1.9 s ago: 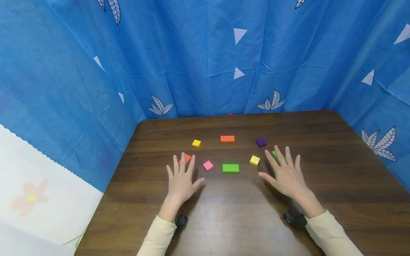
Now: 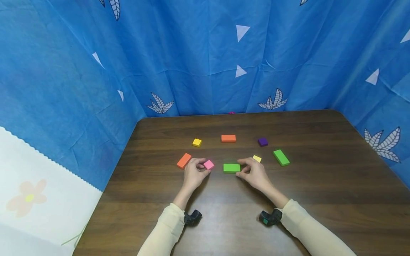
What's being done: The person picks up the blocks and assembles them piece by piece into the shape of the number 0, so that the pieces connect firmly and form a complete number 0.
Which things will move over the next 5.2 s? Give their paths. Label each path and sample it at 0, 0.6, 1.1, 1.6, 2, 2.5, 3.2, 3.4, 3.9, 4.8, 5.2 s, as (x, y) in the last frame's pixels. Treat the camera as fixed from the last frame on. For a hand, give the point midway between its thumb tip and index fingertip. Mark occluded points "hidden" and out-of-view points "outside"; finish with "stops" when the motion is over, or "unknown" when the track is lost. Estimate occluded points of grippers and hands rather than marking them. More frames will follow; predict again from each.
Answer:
pink square block: (209, 164) (209, 166) (209, 172) (212, 181) (212, 183) (215, 185) stops
green rectangular block: (232, 168) (232, 169) (233, 175) (233, 189) (231, 193) stops
left hand: (207, 167) (207, 169) (208, 175) (210, 184) (211, 187) (213, 189) stops
right hand: (238, 170) (238, 171) (240, 178) (239, 192) (238, 196) (237, 198) (237, 198) (237, 198) (254, 169) (260, 163) (261, 165)

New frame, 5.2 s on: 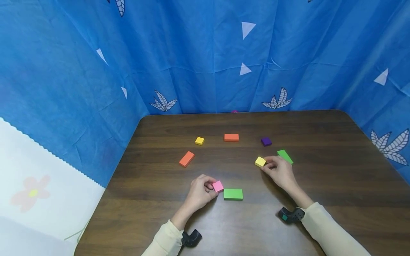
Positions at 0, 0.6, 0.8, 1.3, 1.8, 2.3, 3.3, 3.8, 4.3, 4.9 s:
pale yellow square block: (260, 162) (252, 181) (249, 185) stops
green rectangular block: (286, 156) (286, 156) (286, 156) (286, 156) (286, 156) (286, 156) (281, 158) (279, 159) (276, 159) (255, 166)
right hand: (265, 165) (256, 185) (253, 189) (251, 192) (251, 192) (253, 186) (287, 157) (285, 160) (281, 161) (258, 168)

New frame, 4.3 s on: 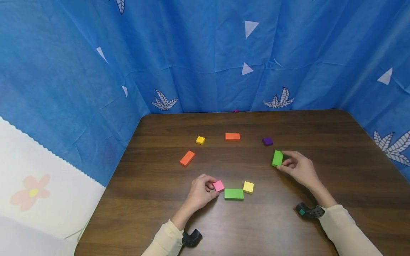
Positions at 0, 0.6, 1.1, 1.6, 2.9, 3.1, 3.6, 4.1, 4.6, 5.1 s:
green rectangular block: (277, 159) (256, 166) (250, 170) (249, 171) stops
left hand: (217, 190) (217, 190) (217, 190) (217, 190) (217, 191) (217, 191) (217, 190) (218, 191) (209, 176) (187, 161)
right hand: (282, 161) (260, 168) (252, 173) (251, 175) (250, 176) (250, 175) (251, 179) (249, 182) stops

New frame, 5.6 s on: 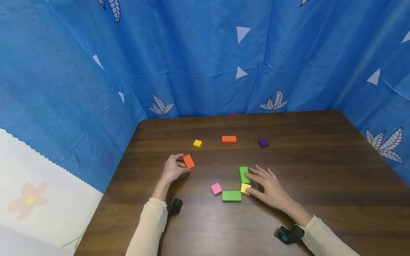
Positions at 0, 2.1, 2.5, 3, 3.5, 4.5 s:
orange rectangular block: (188, 161) (213, 175) stops
left hand: (186, 163) (211, 177) (211, 176) (213, 179) (214, 180) unknown

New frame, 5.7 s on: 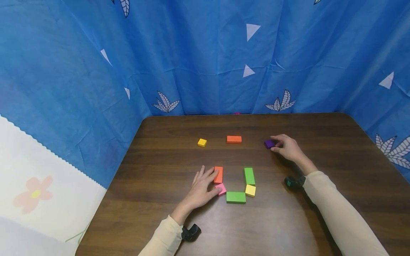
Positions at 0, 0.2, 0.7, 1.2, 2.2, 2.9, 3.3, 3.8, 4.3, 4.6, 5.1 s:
purple square block: (270, 144) (269, 144) (269, 145) (259, 148) (245, 161) stops
right hand: (273, 143) (273, 144) (272, 145) (262, 148) (247, 161) (247, 162) (249, 158) (249, 169) (247, 175) (246, 177) unknown

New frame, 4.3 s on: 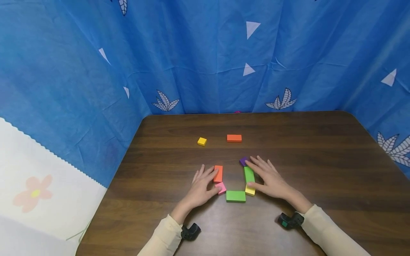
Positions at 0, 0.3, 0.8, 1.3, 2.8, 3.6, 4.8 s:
golden yellow square block: (202, 142) (202, 142) (202, 142) (202, 142) (205, 145) (217, 155) (221, 161)
left hand: (220, 181) (219, 181) (211, 164) (198, 142) (203, 146) (215, 155) (218, 161)

